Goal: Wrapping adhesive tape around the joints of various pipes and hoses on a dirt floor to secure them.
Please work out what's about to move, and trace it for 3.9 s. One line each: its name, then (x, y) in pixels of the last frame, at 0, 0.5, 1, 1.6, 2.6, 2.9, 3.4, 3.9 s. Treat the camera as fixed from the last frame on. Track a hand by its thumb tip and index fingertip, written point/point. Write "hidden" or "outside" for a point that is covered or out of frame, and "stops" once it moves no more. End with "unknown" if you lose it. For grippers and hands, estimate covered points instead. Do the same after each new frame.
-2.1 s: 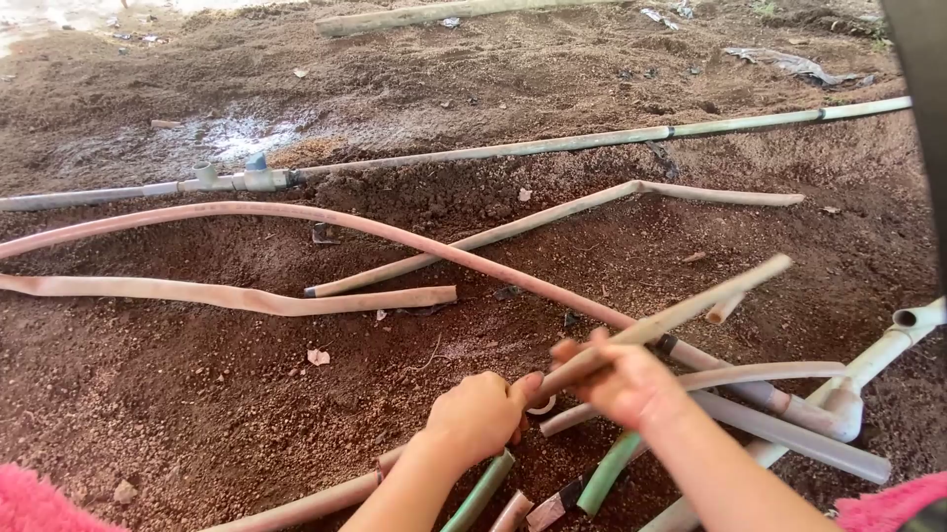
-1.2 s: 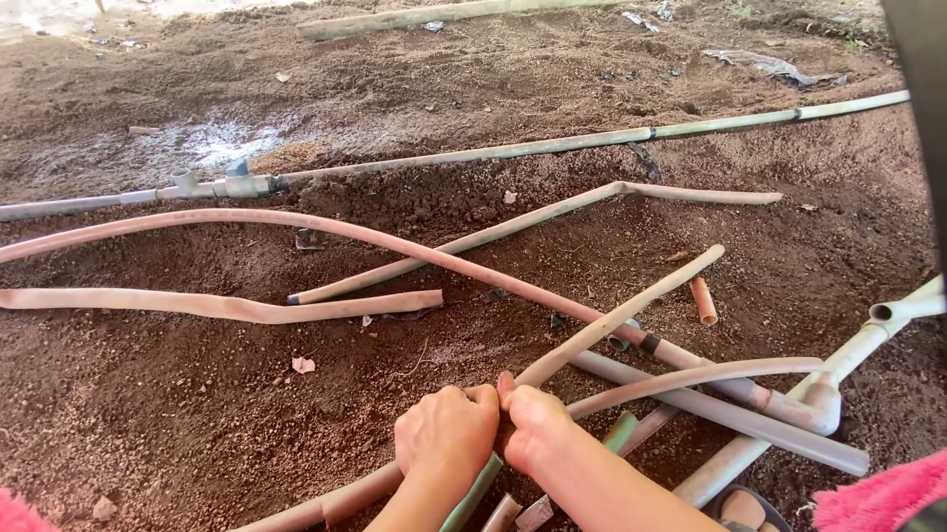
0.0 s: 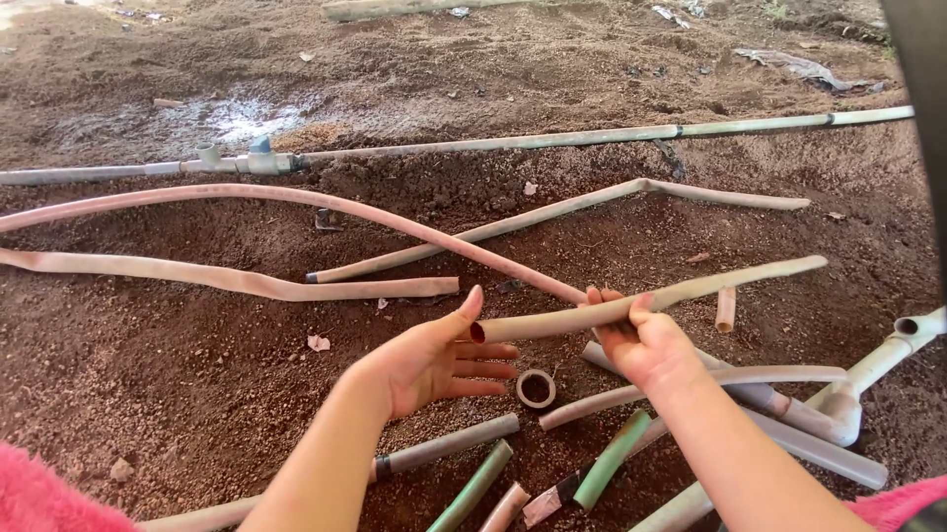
tan hose piece: (654, 300) (654, 339) (664, 329) (663, 318) (698, 299) (709, 273) (725, 308) (722, 319)
pink hose with gray connector: (229, 514) (229, 514) (229, 514) (229, 514) (229, 514) (314, 496) (288, 461) (299, 456)
left hand: (480, 282)/(510, 333) (460, 346)/(471, 392) (496, 372)/(507, 411) (505, 384)/(507, 411) (451, 414)/(435, 411) (461, 455)/(454, 420) (466, 388)/(465, 387) (483, 382)/(491, 405)
right hand: (649, 297)/(615, 296) (549, 353)/(539, 357) (536, 358)/(522, 362) (542, 366)/(522, 367) (584, 338)/(564, 348) (569, 355)/(561, 360) (582, 350)/(566, 361) (573, 355)/(550, 356)

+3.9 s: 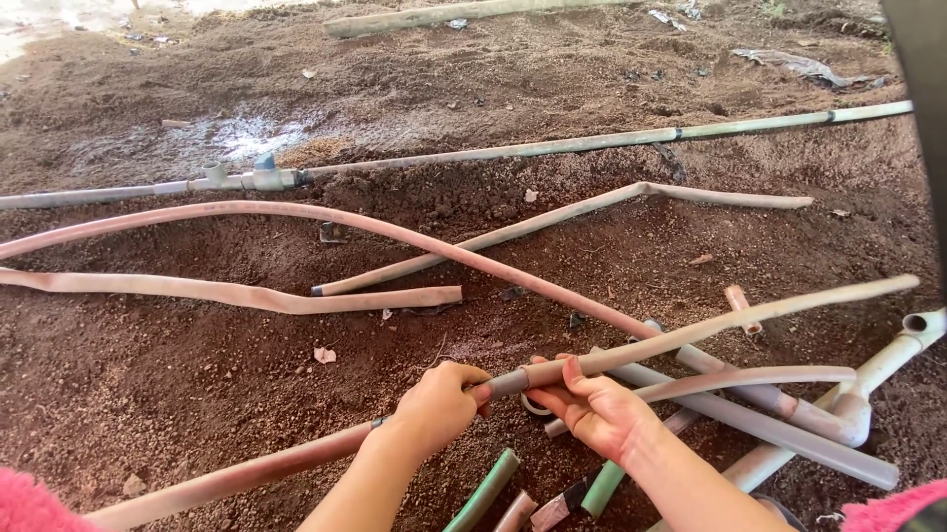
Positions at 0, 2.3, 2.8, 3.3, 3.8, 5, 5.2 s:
tan hose piece: (721, 322) (684, 316) (683, 315) (683, 314) (677, 314) (662, 291) (660, 300)
pink hose with gray connector: (274, 465) (296, 451) (292, 449) (283, 448) (275, 452) (266, 454) (265, 451)
left hand: (482, 389)/(490, 413) (482, 391)/(505, 384) (476, 390)/(504, 385) (472, 388)/(498, 384) (473, 388)/(494, 377) (473, 382)/(483, 385) (472, 380)/(483, 386)

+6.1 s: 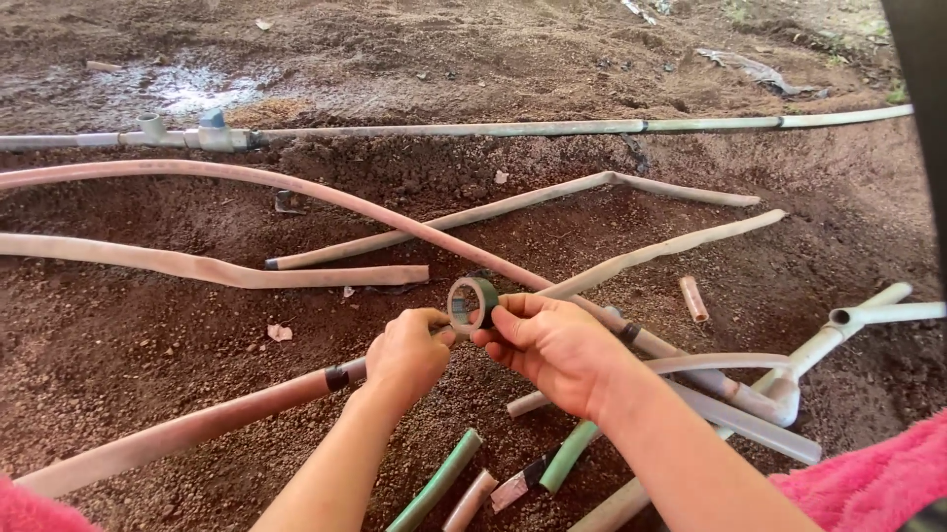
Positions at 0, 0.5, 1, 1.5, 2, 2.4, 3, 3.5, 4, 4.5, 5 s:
tan hose piece: (621, 263) (620, 266) (625, 266) (630, 294) (627, 287) (630, 294) stops
pink hose with gray connector: (237, 412) (217, 422) (211, 430) (224, 442) (229, 435) (215, 446) stops
roll of black tape: (472, 303) (460, 355) (468, 359) (500, 327) (497, 308) (501, 294) (492, 301) (506, 278) (507, 252) (500, 258) (496, 296)
left hand: (445, 337)/(449, 324) (443, 337)/(448, 318) (462, 369)/(462, 334) (459, 374)/(451, 356) (452, 368)/(443, 353) (494, 292)/(478, 268) (481, 287)/(468, 294) (481, 277)/(481, 287) (480, 261)/(467, 251) (473, 258)/(465, 260) (476, 278)/(476, 292)
right hand: (496, 310)/(493, 308) (467, 383)/(466, 370) (475, 383)/(469, 373) (501, 335)/(501, 323) (495, 321)/(496, 302) (500, 307)/(502, 290) (487, 319)/(483, 300) (506, 303)/(499, 289) (491, 280)/(483, 262) (481, 286)/(476, 266) (476, 311)/(480, 317)

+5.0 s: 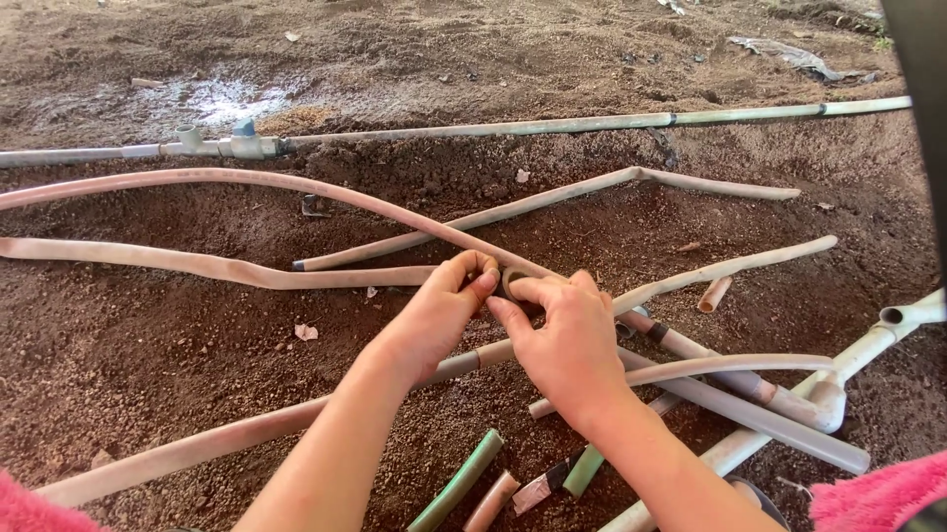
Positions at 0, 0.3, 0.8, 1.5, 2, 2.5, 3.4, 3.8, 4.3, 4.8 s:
pink hose with gray connector: (252, 430) (252, 430) (252, 430) (252, 430) (252, 430) (252, 430) (252, 430) (252, 430) (252, 430) (281, 422)
roll of black tape: (518, 284) (496, 335) (490, 353) (490, 374) (491, 356) (505, 348) (493, 349) (498, 390) (494, 399) (497, 405)
left hand: (499, 270)/(500, 284) (478, 310)/(480, 315) (481, 330)/(480, 322) (471, 342)/(474, 336) (482, 323)/(480, 314) (486, 318)/(484, 320) (485, 311)/(479, 314) (469, 322)/(471, 330) (472, 332)/(470, 345) (475, 337)/(469, 350)
right hand: (500, 302)/(503, 308) (491, 356)/(477, 357) (495, 361)/(482, 361) (479, 363)/(471, 379) (490, 352)/(489, 330) (502, 333)/(486, 318) (482, 337)/(507, 319) (486, 369)/(475, 390) (488, 374)/(473, 401) (488, 377)/(473, 401)

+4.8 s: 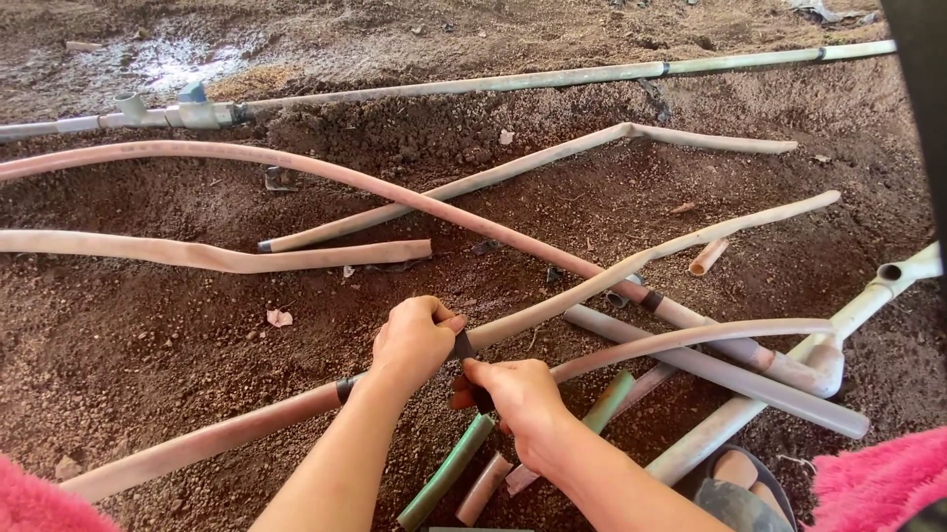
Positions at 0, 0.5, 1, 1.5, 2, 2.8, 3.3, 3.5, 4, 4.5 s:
tan hose piece: (648, 256) (648, 259) (659, 268) (666, 264) (672, 252) (703, 243) (690, 255) stops
pink hose with gray connector: (249, 424) (252, 431) (251, 429) (241, 431) (216, 429) (232, 433) (241, 445) (246, 447) (273, 447) (264, 438)
roll of black tape: (479, 393) (481, 398) (482, 395) (478, 391) (475, 375) (495, 349) (485, 354) (487, 337) (490, 329) (479, 302)
left hand: (456, 323)/(450, 336) (458, 329)/(451, 339) (465, 329)/(458, 341) (463, 331)/(456, 347) (441, 358)/(458, 337) (473, 340)/(474, 322) (455, 296)/(474, 345) (483, 310)/(474, 349) (487, 315)/(451, 309) (467, 285)/(427, 284)
right hand: (469, 364)/(455, 390) (472, 374)/(458, 401) (479, 373)/(468, 390) (479, 367)/(475, 359) (477, 355)/(469, 346) (504, 346)/(510, 340) (523, 335)/(514, 332) (521, 338)/(514, 336) (515, 336)/(511, 339) (510, 335)/(505, 341)

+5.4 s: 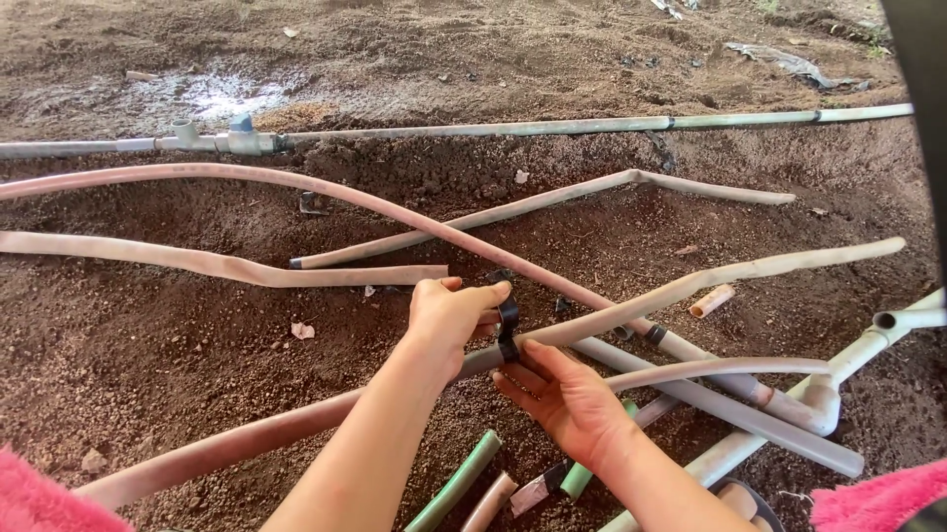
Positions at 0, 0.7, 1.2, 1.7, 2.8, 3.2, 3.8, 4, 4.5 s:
tan hose piece: (703, 278) (705, 281) (686, 290) (677, 283) (682, 261) (706, 277) (727, 263) (728, 274) (714, 277)
pink hose with gray connector: (274, 429) (267, 433) (250, 451) (260, 429) (252, 403) (253, 403) (258, 415) (262, 416) (265, 435)
roll of black tape: (500, 294) (507, 325) (523, 378) (513, 363) (522, 375) (520, 380) (515, 370) (515, 374) (517, 382)
left hand: (498, 290)/(459, 285) (514, 328)/(510, 345) (525, 474)/(541, 444) (476, 373)/(468, 367) (474, 341)/(470, 352) (485, 345)/(469, 348) (510, 324)/(465, 367) (514, 329)/(476, 365) (513, 334)/(466, 391)
right hand: (534, 346)/(522, 345) (528, 345)/(517, 345) (525, 347)/(514, 361) (517, 345)/(509, 349) (522, 357)/(510, 380) (520, 356)/(509, 381) (515, 350)/(498, 363) (517, 352)/(497, 360) (516, 360)/(502, 366)

